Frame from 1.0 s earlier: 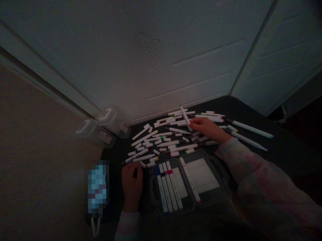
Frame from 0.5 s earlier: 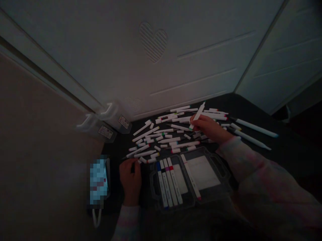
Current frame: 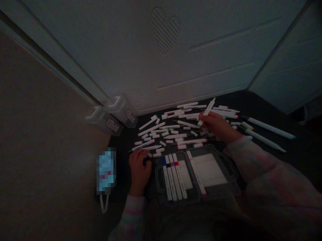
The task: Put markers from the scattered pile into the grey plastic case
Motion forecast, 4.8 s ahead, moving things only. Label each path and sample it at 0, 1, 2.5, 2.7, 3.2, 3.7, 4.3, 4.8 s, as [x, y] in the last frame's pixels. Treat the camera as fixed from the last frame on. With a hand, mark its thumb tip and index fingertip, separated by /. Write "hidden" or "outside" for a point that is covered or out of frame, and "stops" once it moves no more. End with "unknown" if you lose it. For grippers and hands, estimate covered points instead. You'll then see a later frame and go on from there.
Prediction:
white marker with green end: [206, 112] [208, 112] [218, 105] [225, 103] [224, 104] [222, 105] stops
white marker cap with purple end: hidden hidden [141, 156] [140, 156] [143, 165] [137, 159] [141, 155] hidden
left hand: [146, 160]/[149, 152] [145, 160]/[148, 151] [141, 159]/[143, 152] [141, 158]/[143, 151] [147, 168]/[124, 162] [138, 162]/[135, 152] [140, 160]/[142, 152] [145, 160]/[149, 151]
right hand: [198, 117]/[199, 119] [198, 116]/[200, 118] [210, 108]/[213, 110] [218, 103]/[220, 107] [216, 106]/[217, 107] [214, 106]/[216, 108] [212, 106]/[214, 110] [212, 107]/[214, 110]

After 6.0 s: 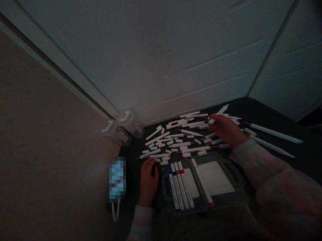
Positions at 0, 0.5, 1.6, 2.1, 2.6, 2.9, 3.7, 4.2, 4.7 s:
white marker with green end: [218, 115] [227, 110] [269, 153] [254, 145] [251, 148] [252, 148] [241, 125] [202, 126] [201, 130]
left hand: [155, 168]/[156, 160] [154, 166]/[151, 160] [154, 166]/[152, 161] [152, 165]/[151, 160] [149, 166]/[149, 160] [149, 165]/[149, 160] [146, 154]/[142, 150] [154, 139]/[154, 135] [164, 145]/[166, 139]
right hand: [211, 117]/[214, 119] [220, 116]/[221, 113] [248, 147]/[247, 149] [248, 145]/[240, 142] [247, 149]/[243, 144] [255, 147]/[244, 146] [239, 132]/[236, 135] [201, 128]/[200, 125] [201, 134]/[201, 130]

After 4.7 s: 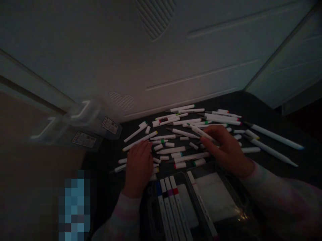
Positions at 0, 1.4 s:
left hand: [149, 153]/[153, 143] [142, 147]/[140, 140]

